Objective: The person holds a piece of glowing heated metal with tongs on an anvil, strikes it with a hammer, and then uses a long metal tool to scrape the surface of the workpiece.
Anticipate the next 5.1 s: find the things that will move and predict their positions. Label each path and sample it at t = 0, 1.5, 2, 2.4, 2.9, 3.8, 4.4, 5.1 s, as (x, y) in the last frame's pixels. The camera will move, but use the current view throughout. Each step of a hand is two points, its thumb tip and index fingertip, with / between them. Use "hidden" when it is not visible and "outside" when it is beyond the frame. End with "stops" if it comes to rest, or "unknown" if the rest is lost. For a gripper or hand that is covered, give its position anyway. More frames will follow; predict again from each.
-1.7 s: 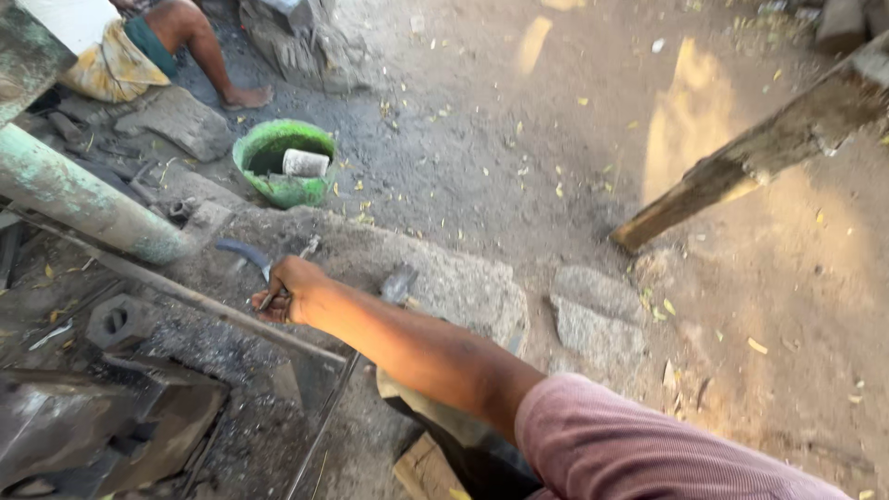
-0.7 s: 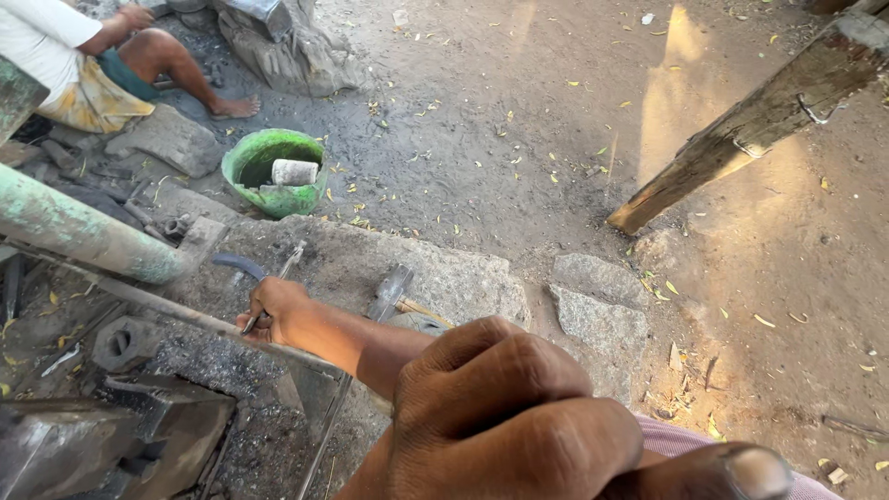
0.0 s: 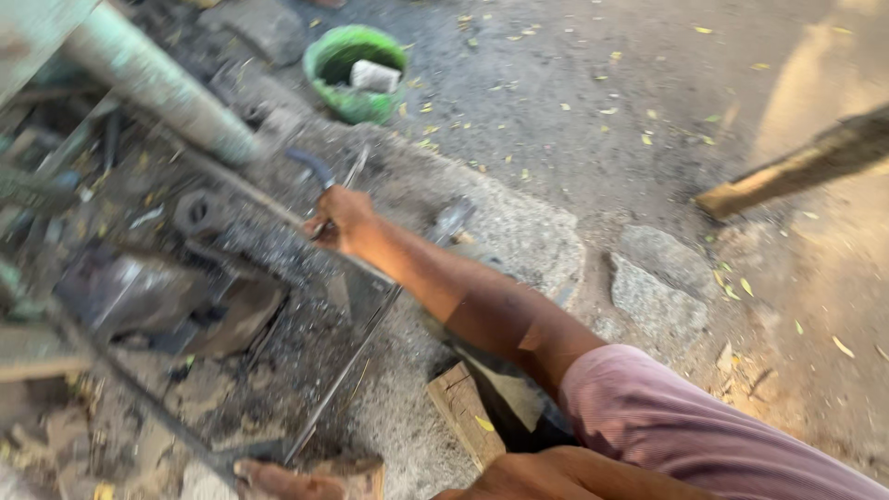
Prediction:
long metal tongs: (347, 181) (311, 170) (322, 242) (280, 267) (215, 300) (216, 306) (223, 301) (222, 311)
heated curved sickle blade: hidden (326, 153) (306, 186) (188, 206) (103, 309) (101, 302) (99, 296) (75, 322)
left hand: (311, 379)/(294, 365) (272, 496)/(269, 499) (278, 461)/(273, 458) outside outside outside outside outside
right hand: (319, 222)/(312, 210) (315, 197)/(314, 194) (369, 272)/(366, 270) (338, 292)/(337, 284) (285, 312)/(280, 303) (292, 322)/(284, 309) (289, 320)/(285, 293) (270, 333)/(276, 334)

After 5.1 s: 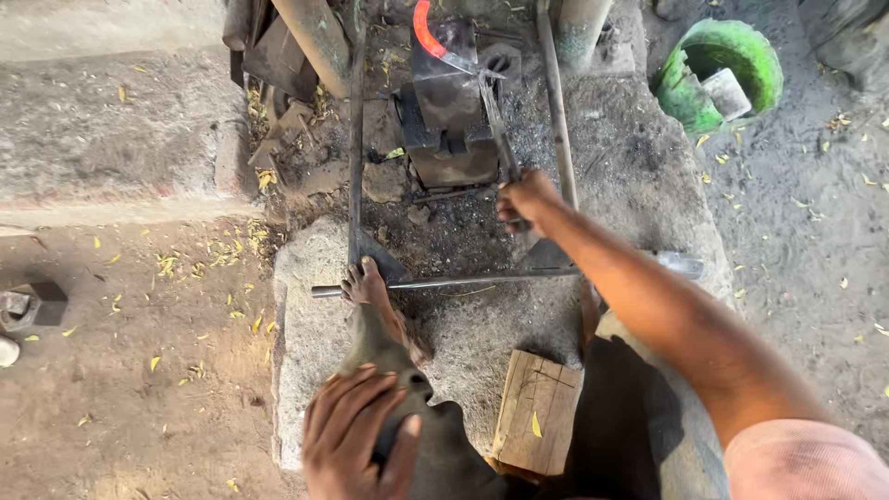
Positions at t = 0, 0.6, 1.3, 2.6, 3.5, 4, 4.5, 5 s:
long metal tongs: (499, 136) (493, 123) (494, 116) (533, 131) (579, 158) (555, 147) (541, 136) (519, 130)
heated curved sickle blade: (432, 46) (432, 44) (474, 55) (482, 58) (492, 78) (510, 84) hidden hidden
left hand: (411, 413)/(395, 387) (518, 179)/(488, 173) (506, 166)/(513, 178) (552, 180)/(561, 200) (615, 198)/(620, 223) (593, 189)/(597, 211) (566, 180)/(571, 208) (540, 171)/(548, 195)
right hand: (505, 183)/(506, 188) (506, 191)/(502, 187) (497, 176)/(493, 179) (543, 194)/(542, 201) (599, 220)/(598, 233) (577, 208)/(568, 215) (554, 194)/(551, 206) (529, 187)/(525, 198)

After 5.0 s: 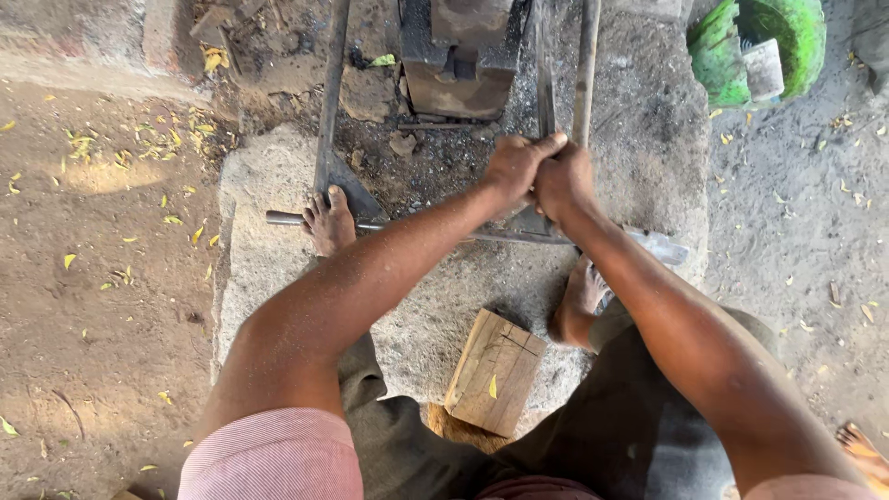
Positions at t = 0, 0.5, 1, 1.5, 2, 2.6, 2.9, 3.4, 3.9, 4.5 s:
long metal tongs: (546, 76) (535, 63) (546, 71) (556, 79) (561, 88) (572, 97) (581, 116) (594, 106) (571, 77) (531, 53)
heated curved sickle blade: hidden hidden hidden hidden hidden (539, 9) (523, 16) (557, 10) hidden hidden
left hand: (557, 134)/(558, 162) (540, 113)/(536, 147) (558, 124)/(553, 160) (574, 132)/(568, 170) (588, 137)/(585, 169) (605, 150)/(599, 185) (611, 174)/(608, 208) (617, 170)/(607, 203) (582, 134)/(574, 172) (529, 97)/(527, 128)
right hand: (541, 150)/(532, 162) (526, 134)/(516, 143) (538, 140)/(529, 155) (554, 154)/(546, 170) (565, 160)/(558, 176) (584, 169)/(578, 188) (594, 192)/(585, 207) (596, 189)/(587, 202) (563, 152)/(553, 166) (511, 122)/(502, 135)

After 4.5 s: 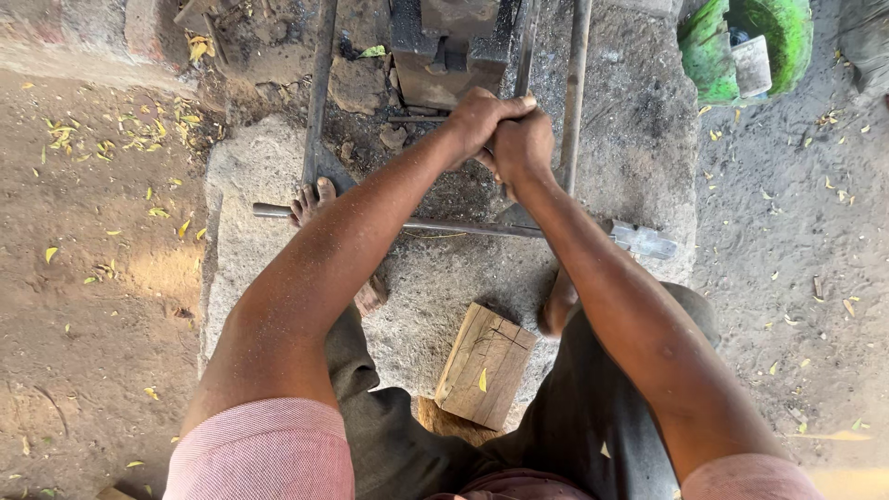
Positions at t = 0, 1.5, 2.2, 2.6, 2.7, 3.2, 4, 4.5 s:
long metal tongs: (526, 50) (550, 63) (593, 93) (600, 115) (587, 92) (564, 72) (563, 81) (577, 91)
left hand: (523, 95)/(522, 126) (560, 115)/(555, 151) (617, 139)/(613, 176) (635, 155)/(617, 185) (623, 147)/(607, 164) (588, 116)/(576, 159) (587, 121)/(580, 158) (611, 130)/(600, 174)
right hand: (505, 119)/(496, 132) (536, 132)/(531, 146) (593, 160)/(589, 176) (606, 175)/(596, 186) (598, 168)/(588, 182) (565, 139)/(559, 159) (565, 145)/(561, 163) (583, 153)/(579, 165)

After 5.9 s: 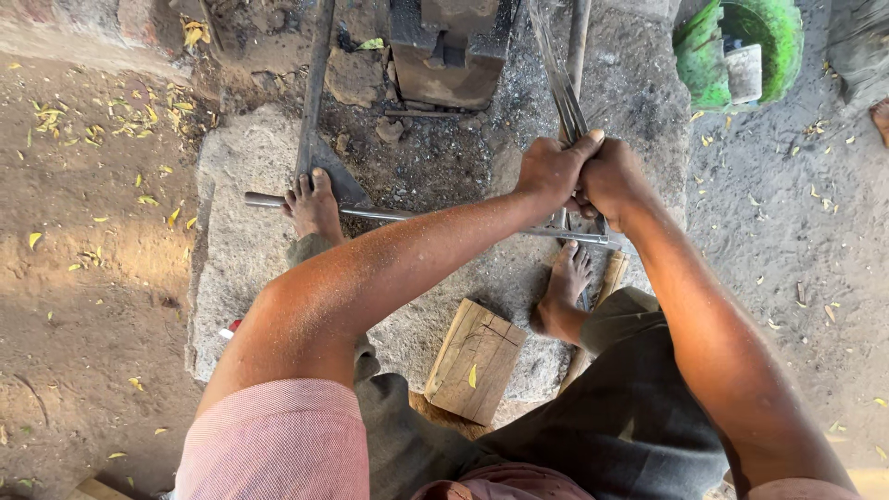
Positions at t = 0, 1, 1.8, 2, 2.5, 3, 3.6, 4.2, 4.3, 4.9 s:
long metal tongs: (563, 92) (526, 64) (465, 62) (457, 45) (464, 39) (450, 40) (414, 74) (387, 99) (381, 108) (374, 144)
heated curved sickle blade: hidden hidden outside outside outside outside outside outside (415, 3) (420, 32)
left hand: (598, 133)/(589, 175) (550, 107)/(541, 149) (497, 90)/(475, 108) (502, 77)/(492, 104) (518, 70)/(503, 89) (492, 95)/(476, 101) (440, 133)/(429, 134) (403, 169)/(398, 164) (399, 181)/(393, 174) (391, 216)/(385, 204)
right hand: (578, 156)/(575, 180) (528, 141)/(525, 148) (475, 174)/(480, 180) (469, 159)/(477, 180) (481, 146)/(491, 156) (476, 158)/(477, 174) (430, 198)/(431, 206) (379, 224)/(382, 227) (368, 229)/(376, 233) (351, 268)/(365, 254)

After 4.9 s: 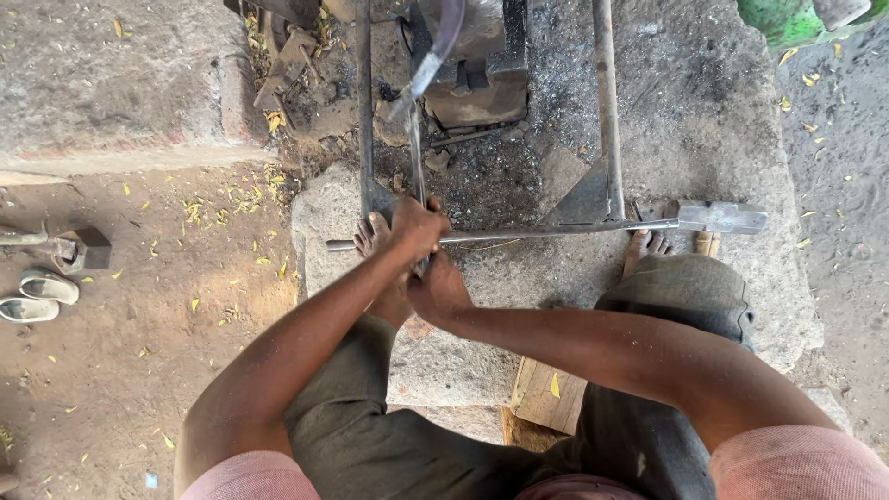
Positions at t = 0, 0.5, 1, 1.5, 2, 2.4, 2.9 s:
long metal tongs: (418, 164) (425, 136) (435, 98) (454, 78) (466, 62) (465, 52) (466, 69)
heated curved sickle blade: (436, 53) (442, 34) (438, 15) (435, 8) (438, 4) (430, 2) (443, 1)
left hand: (447, 225)/(439, 215) (463, 197)/(451, 195) (475, 157)/(467, 159) (491, 126)/(482, 133) (500, 108)/(493, 116) (502, 96)/(491, 102) (499, 109)/(483, 114)
right hand: (417, 278)/(429, 264) (426, 247)/(444, 243) (458, 211)/(459, 215) (486, 186)/(491, 193) (502, 170)/(506, 173) (501, 154)/(511, 165) (505, 174)/(518, 174)

